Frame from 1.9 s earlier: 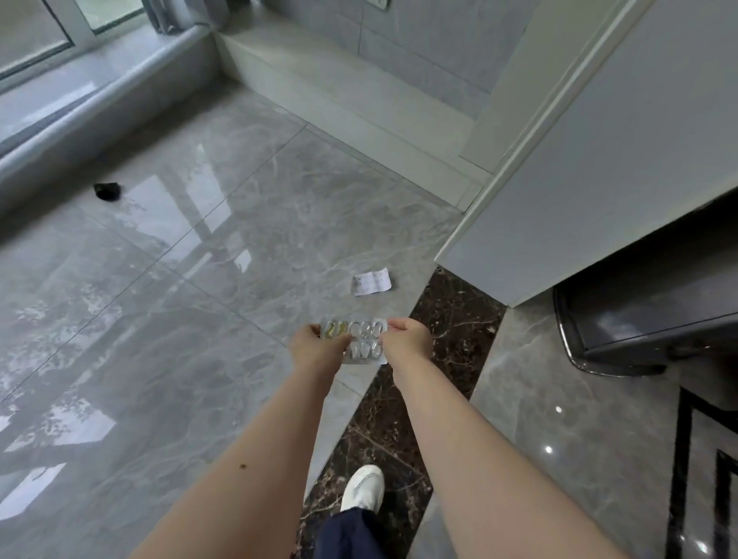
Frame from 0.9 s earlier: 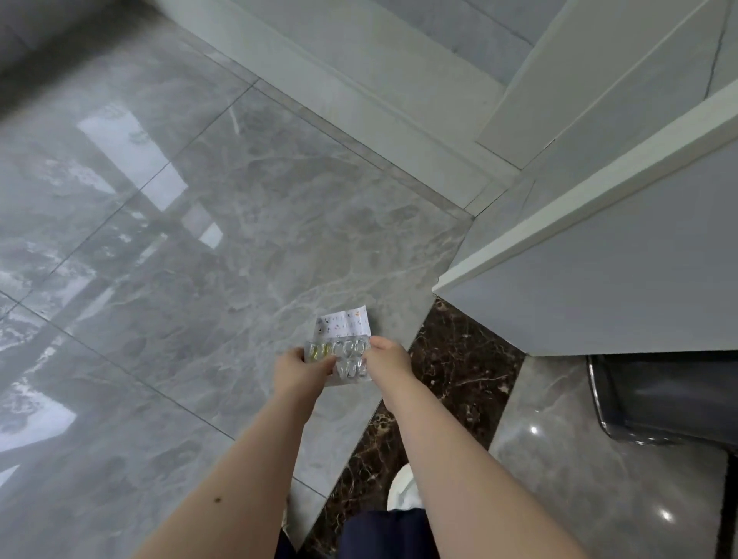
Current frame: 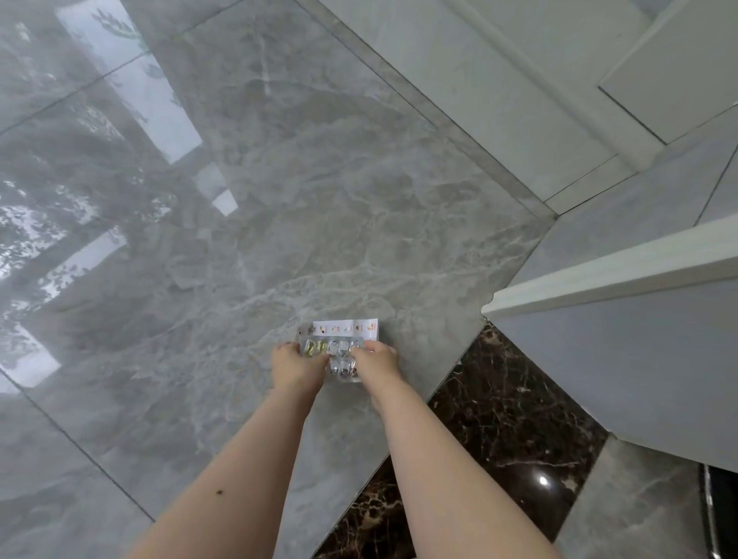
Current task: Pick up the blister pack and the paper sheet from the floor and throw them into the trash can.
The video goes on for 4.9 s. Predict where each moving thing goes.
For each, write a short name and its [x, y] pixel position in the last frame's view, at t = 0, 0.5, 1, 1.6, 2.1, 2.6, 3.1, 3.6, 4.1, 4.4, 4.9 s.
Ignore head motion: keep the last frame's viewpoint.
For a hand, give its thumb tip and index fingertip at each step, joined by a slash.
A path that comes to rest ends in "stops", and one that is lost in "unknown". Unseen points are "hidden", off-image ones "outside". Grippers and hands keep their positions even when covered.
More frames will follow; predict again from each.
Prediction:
silver pill blister pack: [334, 356] [316, 352] [221, 221] hidden hidden hidden hidden hidden hidden hidden hidden
small white printed paper sheet: [341, 331] [351, 337] [341, 215] hidden hidden hidden hidden hidden hidden hidden hidden
left hand: [326, 358]/[326, 356] [303, 356]/[306, 349] [179, 210]/[181, 221] unknown
right hand: [353, 350]/[359, 344] [355, 357]/[346, 346] [356, 238]/[355, 200] unknown

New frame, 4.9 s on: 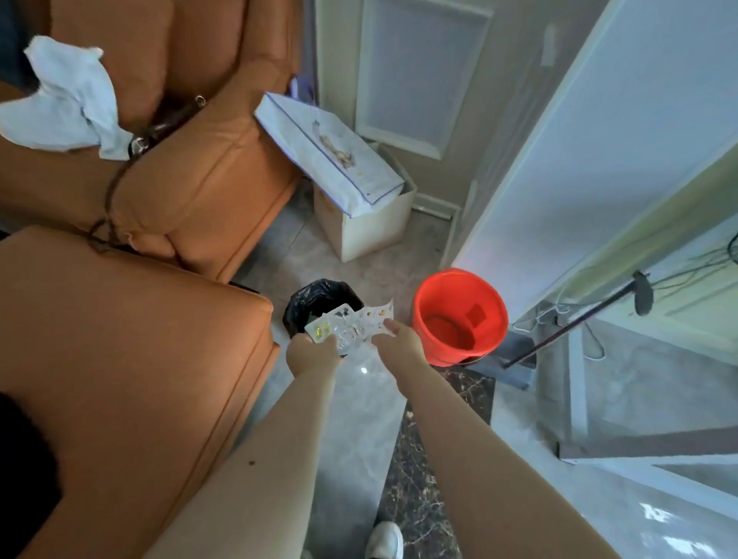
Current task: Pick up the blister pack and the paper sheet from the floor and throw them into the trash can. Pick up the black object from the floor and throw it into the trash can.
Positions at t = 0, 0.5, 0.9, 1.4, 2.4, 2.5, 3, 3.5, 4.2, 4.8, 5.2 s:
silver pill blister pack: [336, 330] [321, 299] [319, 309] hidden hidden hidden hidden hidden hidden hidden hidden
small white printed paper sheet: [370, 320] [347, 289] [333, 301] [330, 296] hidden hidden hidden hidden hidden hidden hidden
left hand: [331, 335]/[323, 341] [316, 303]/[313, 307] [315, 309]/[312, 316] [328, 303]/[327, 306] [567, 485]/[566, 490] outside outside unknown
right hand: [377, 339]/[386, 318] [356, 296]/[364, 282] [338, 306]/[343, 298] [347, 308]/[350, 303] [610, 555]/[611, 544] outside outside unknown

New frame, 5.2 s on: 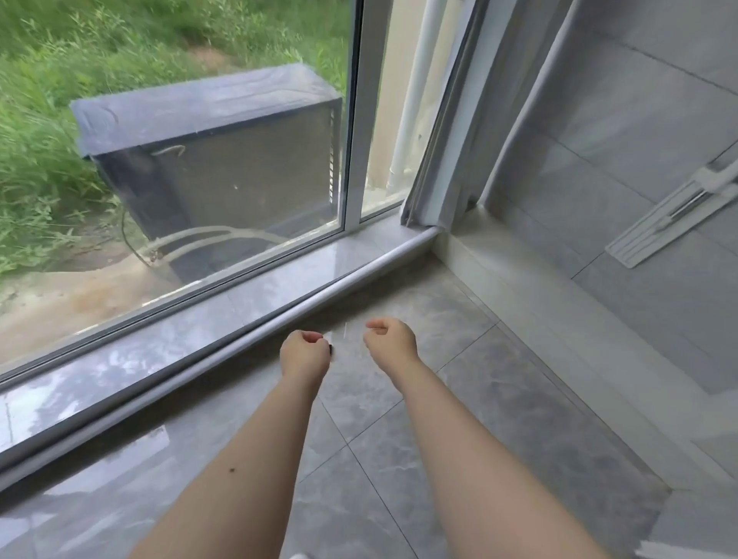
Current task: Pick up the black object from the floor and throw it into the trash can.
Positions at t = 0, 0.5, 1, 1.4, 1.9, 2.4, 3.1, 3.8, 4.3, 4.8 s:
black plastic nozzle: [330, 349] [330, 349] [330, 349] [330, 349] [322, 352] [325, 343] [370, 290] [412, 242] [347, 211] [112, 398]
left hand: [317, 342]/[321, 338] [335, 291]/[340, 288] [324, 318]/[327, 316] [316, 335]/[315, 333] [315, 349]/[318, 355] [317, 343]/[319, 344] [360, 283]/[360, 289] [399, 236]/[405, 241] [335, 207]/[336, 214] [63, 431]/[68, 435]
right hand: [375, 334]/[368, 323] [372, 282]/[366, 279] [354, 310]/[350, 309] [338, 329]/[337, 330] [326, 350]/[325, 351] [332, 343]/[329, 341] [382, 287]/[380, 286] [424, 241]/[423, 239] [359, 204]/[357, 204] [135, 389]/[127, 369]

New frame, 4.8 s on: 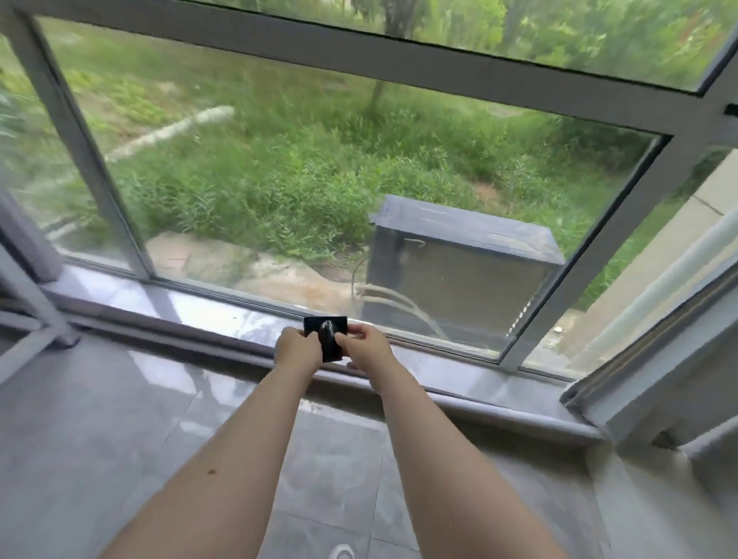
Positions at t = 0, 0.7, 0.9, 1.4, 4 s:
black plastic nozzle: [326, 337] outside outside hidden hidden
left hand: [308, 333]/[304, 338] outside outside unknown
right hand: [338, 339]/[338, 331] outside outside unknown

